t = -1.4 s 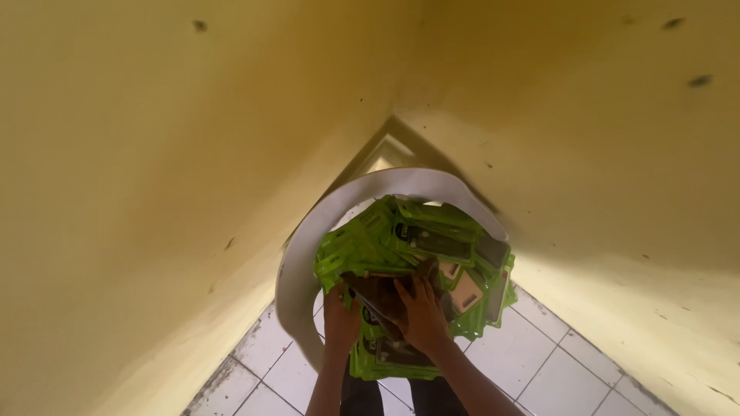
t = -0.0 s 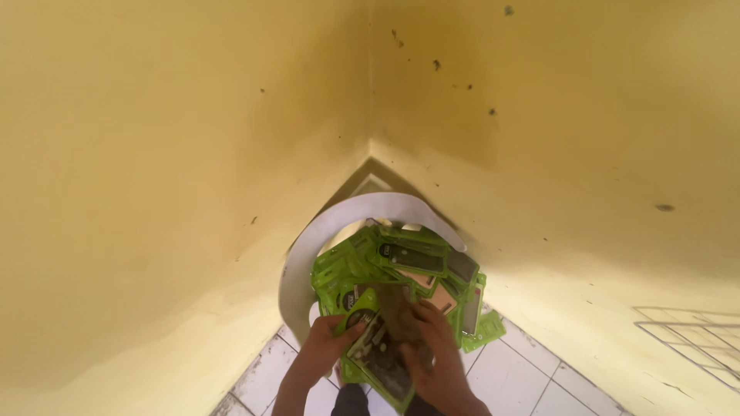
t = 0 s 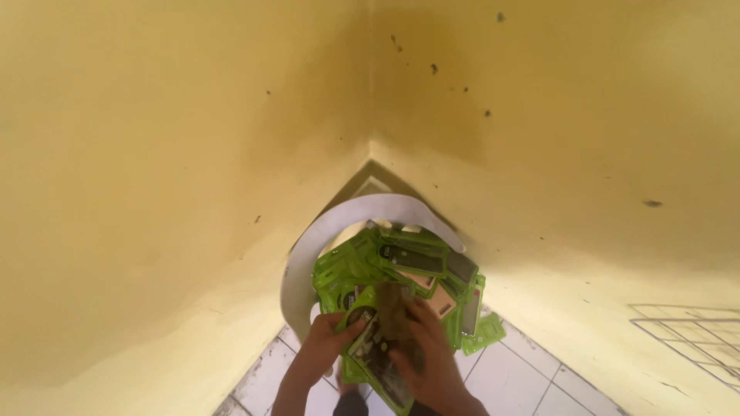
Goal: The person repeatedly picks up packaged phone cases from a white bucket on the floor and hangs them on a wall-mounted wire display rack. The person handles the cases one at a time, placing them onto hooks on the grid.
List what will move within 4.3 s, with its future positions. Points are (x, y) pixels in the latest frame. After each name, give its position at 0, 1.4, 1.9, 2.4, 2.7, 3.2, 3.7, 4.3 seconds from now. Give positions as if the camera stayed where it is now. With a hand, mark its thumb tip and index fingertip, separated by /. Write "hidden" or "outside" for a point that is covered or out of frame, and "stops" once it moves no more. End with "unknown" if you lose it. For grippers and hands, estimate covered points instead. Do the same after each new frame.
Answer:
dark brown wiping cloth: (393, 312) (340, 337) (291, 377) outside outside outside (395, 367) (275, 344)
black patterned phone case in green packet: (379, 356) outside outside (327, 373) (324, 378) (360, 388) outside (324, 403)
left hand: (361, 321)/(366, 325) (296, 374)/(342, 376) (296, 350)/(346, 356) (275, 301)/(327, 305) (218, 290)/(288, 288) (319, 354)/(286, 286) (299, 349)/(343, 335) (272, 315)/(323, 298)
right hand: (399, 354)/(407, 322) (364, 381)/(370, 330) outside/(315, 391) outside (410, 408)/(405, 391) outside/(396, 375) (407, 400)/(413, 352) (285, 412)/(263, 347)

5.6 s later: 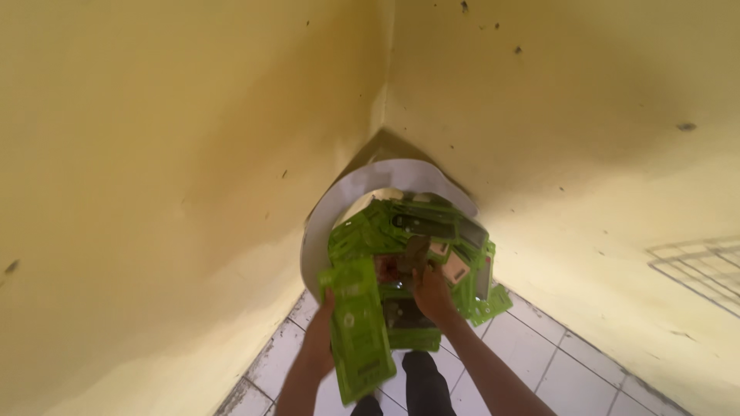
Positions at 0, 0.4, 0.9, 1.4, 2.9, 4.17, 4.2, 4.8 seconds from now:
dark brown wiping cloth: (413, 257) (399, 251) (408, 255) stops
black patterned phone case in green packet: (357, 330) (366, 336) (450, 315) outside outside outside outside outside
left hand: (326, 294)/(357, 293) (340, 304)/(365, 301) (463, 315)/(434, 291) outside outside outside outside outside
right hand: (415, 270)/(419, 265) (390, 292)/(398, 276) (481, 326)/(468, 323) outside unknown

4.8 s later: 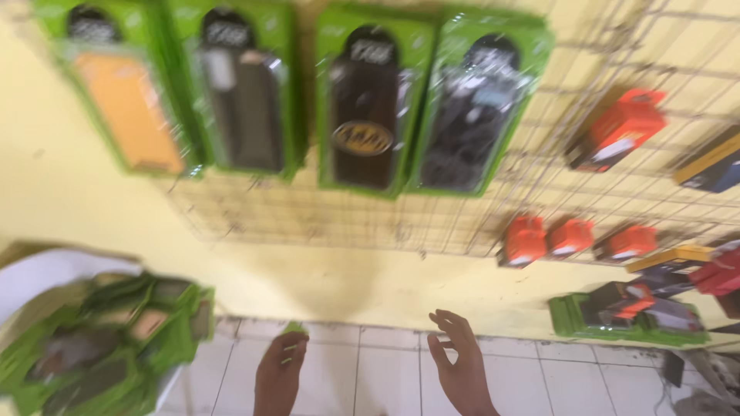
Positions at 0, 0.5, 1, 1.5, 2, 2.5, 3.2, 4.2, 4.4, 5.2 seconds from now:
dark brown wiping cloth: (79, 347) (79, 347) (79, 347) (79, 347) (91, 332) (112, 344) (46, 303) outside outside outside
red Spider-Man phone case in green packet: (9, 374) (9, 374) (9, 374) (9, 374) (9, 374) (26, 344) outside outside outside outside
left hand: (303, 341)/(304, 334) outside outside outside (89, 376)/(67, 379) (55, 393)/(58, 395) outside outside outside outside
right hand: (430, 336)/(429, 314) outside/(266, 411) outside (41, 372)/(41, 354) (96, 349)/(102, 325) (115, 344)/(120, 342) (33, 315)/(54, 300) outside outside outside

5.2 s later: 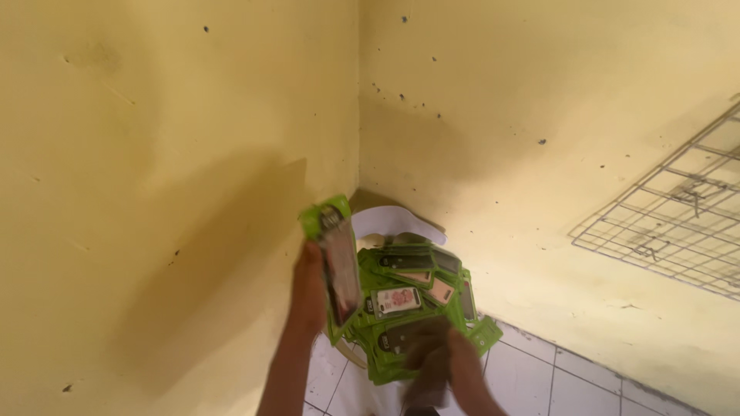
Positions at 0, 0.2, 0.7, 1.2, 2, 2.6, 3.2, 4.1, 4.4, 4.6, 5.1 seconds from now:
dark brown wiping cloth: (428, 358) (453, 242) (432, 286) (415, 263) (379, 268) (361, 308) (393, 290) (411, 292) stops
red Spider-Man phone case in green packet: (336, 268) (371, 288) (383, 301) (394, 279) (378, 305) (352, 270) (341, 330) (453, 335) (565, 389) outside outside
left hand: (300, 243)/(330, 231) (350, 264)/(367, 253) (349, 259)/(365, 252) (384, 269)/(384, 251) (341, 269)/(374, 260) (315, 236)/(346, 229) (314, 306)/(338, 307) (448, 320)/(442, 307) (544, 377)/(531, 337) outside/(634, 403) outside
right hand: (454, 325)/(425, 324) (460, 283)/(456, 260) (446, 266)/(425, 263) (395, 307)/(401, 273) (372, 311)/(362, 282) (373, 358)/(358, 335) (398, 302)/(395, 294) (461, 324)/(457, 322) (604, 374)/(581, 369) outside outside

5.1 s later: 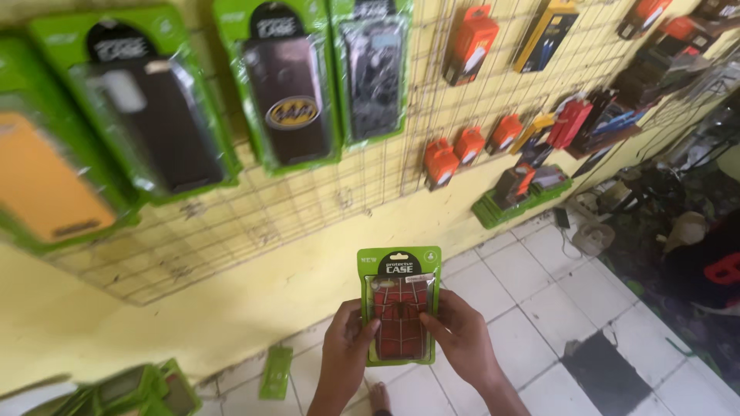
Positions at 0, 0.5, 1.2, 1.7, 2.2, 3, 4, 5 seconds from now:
red Spider-Man phone case in green packet: (399, 307) (462, 155) (410, 88) (400, 80) (405, 68) (407, 63) (433, 34) hidden
left hand: (377, 323)/(374, 308) (440, 193)/(428, 174) (405, 144)/(401, 137) (389, 134)/(388, 134) (388, 124)/(386, 123) (391, 120)/(385, 120) (380, 214)/(376, 213) outside
right hand: (425, 317)/(422, 296) (493, 149)/(498, 123) (456, 65)/(460, 31) (440, 55)/outside (439, 48)/outside (443, 40)/outside (407, 199)/(401, 191) outside

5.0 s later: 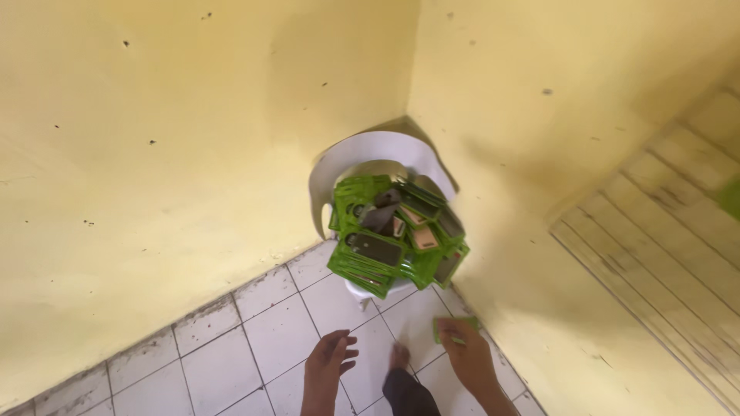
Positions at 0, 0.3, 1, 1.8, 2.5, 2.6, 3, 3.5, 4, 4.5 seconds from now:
dark brown wiping cloth: (379, 213) (379, 213) (405, 229) (402, 219) (426, 214) (430, 215) (492, 164) (439, 154) (448, 206) (442, 150)
white and pink phone case in green packet: (395, 226) (395, 226) (395, 226) (378, 199) (397, 179) (401, 187) (420, 206) (419, 232) (412, 218) (423, 217)
left hand: (344, 339)/(349, 331) (353, 260)/(355, 257) (371, 227)/(362, 218) (359, 195)/(358, 193) (387, 137)/(400, 134) (390, 155)/(401, 158) (402, 161)/(426, 174) (414, 173)/(434, 172) (405, 170)/(417, 180) (412, 152)/(438, 152)
right hand: (445, 334)/(443, 322) (414, 259)/(415, 253) (397, 225)/(414, 219) (403, 206)/(411, 208) (416, 168)/(437, 166) (425, 166)/(443, 163) (457, 145)/(506, 103) (416, 171)/(408, 132) (464, 164)/(457, 158) (420, 140)/(443, 90)

